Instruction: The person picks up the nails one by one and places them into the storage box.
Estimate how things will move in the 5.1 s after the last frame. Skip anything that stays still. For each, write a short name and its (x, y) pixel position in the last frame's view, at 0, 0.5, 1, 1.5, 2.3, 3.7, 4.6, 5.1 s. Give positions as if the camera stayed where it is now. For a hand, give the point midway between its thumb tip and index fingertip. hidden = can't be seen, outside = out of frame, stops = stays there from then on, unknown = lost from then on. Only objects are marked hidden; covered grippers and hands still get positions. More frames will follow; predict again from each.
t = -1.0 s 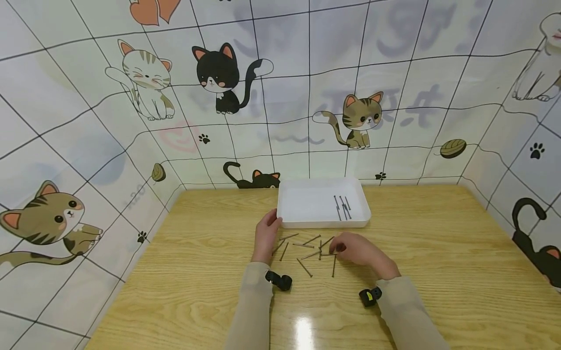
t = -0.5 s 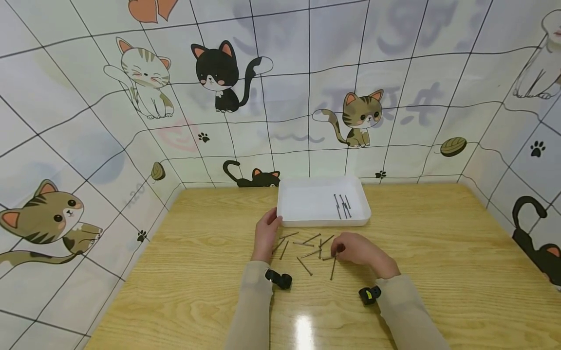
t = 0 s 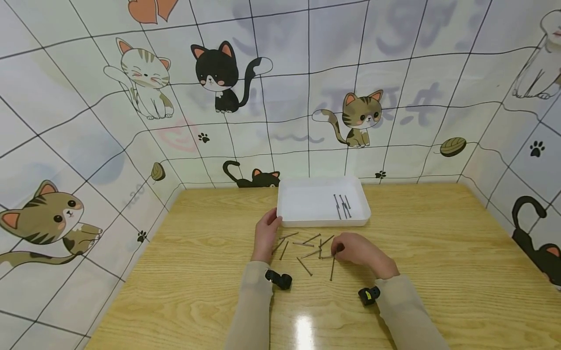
dark metal nail: (329, 258) (328, 255) (327, 252) (328, 257) (327, 252) (330, 243) (338, 226) (342, 208)
right hand: (337, 257) (338, 256) (338, 252) (339, 255) (336, 253) (334, 246) (339, 228) (345, 209)

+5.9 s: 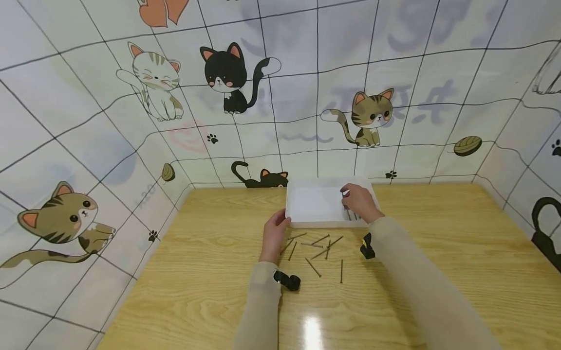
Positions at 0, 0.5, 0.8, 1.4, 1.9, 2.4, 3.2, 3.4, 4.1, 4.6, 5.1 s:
dark metal nail: (344, 195) (343, 198) (343, 198) (341, 200) (340, 200) (341, 202) (343, 207) stops
right hand: (345, 196) (347, 198) (346, 200) (345, 200) (344, 201) (345, 196) (347, 198) (348, 202) (349, 221) (347, 233) (348, 253)

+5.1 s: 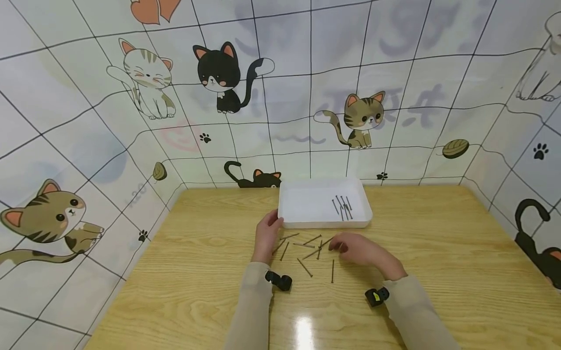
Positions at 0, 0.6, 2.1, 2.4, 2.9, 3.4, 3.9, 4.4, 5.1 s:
dark metal nail: (333, 271) (333, 271) (331, 266) (331, 256) (333, 250) (333, 248) (335, 240) (336, 213) (336, 205)
right hand: (339, 253) (339, 268) (341, 266) (341, 261) (338, 254) (336, 251) (337, 238) (337, 212) (337, 205)

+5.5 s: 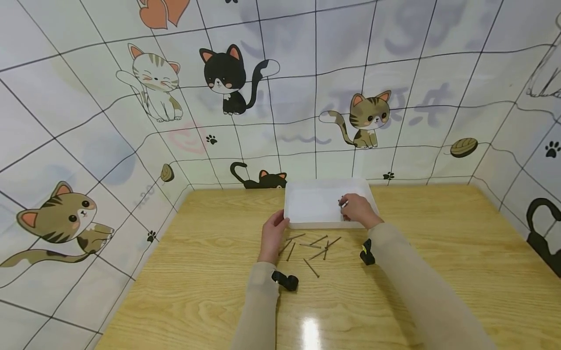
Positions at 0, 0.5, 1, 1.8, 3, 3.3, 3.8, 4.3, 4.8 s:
right hand: (344, 209) (345, 209) (346, 209) (348, 208) (346, 203) (347, 208) (346, 213) (345, 217) (338, 226)

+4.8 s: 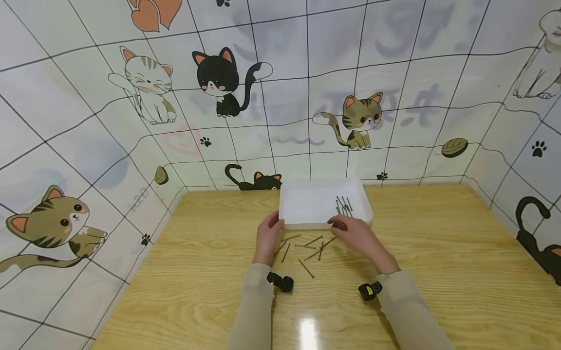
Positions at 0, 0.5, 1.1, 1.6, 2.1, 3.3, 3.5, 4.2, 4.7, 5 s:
dark metal nail: (328, 243) (328, 243) (328, 243) (327, 248) (332, 248) (331, 236) (332, 234) (331, 223) (337, 211) (339, 205)
right hand: (332, 227) (330, 238) (332, 243) (334, 249) (335, 251) (333, 235) (334, 233) (333, 220) (340, 208) (344, 203)

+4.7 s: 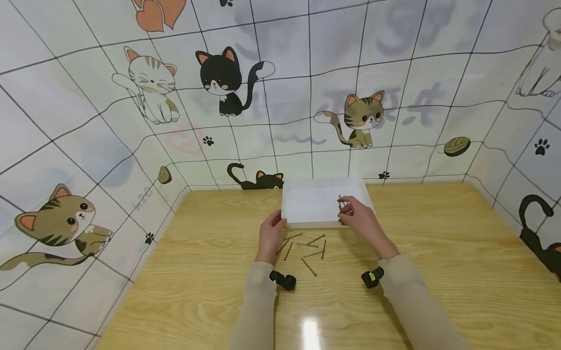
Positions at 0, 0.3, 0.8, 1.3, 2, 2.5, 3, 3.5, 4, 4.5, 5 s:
dark metal nail: (339, 210) (341, 204) (340, 198) (337, 198) (336, 198) (335, 199) (333, 202) hidden hidden hidden hidden
right hand: (342, 207) (346, 202) (342, 197) (340, 198) (340, 198) (339, 199) (338, 201) (339, 195) (345, 188) (341, 201) (338, 214)

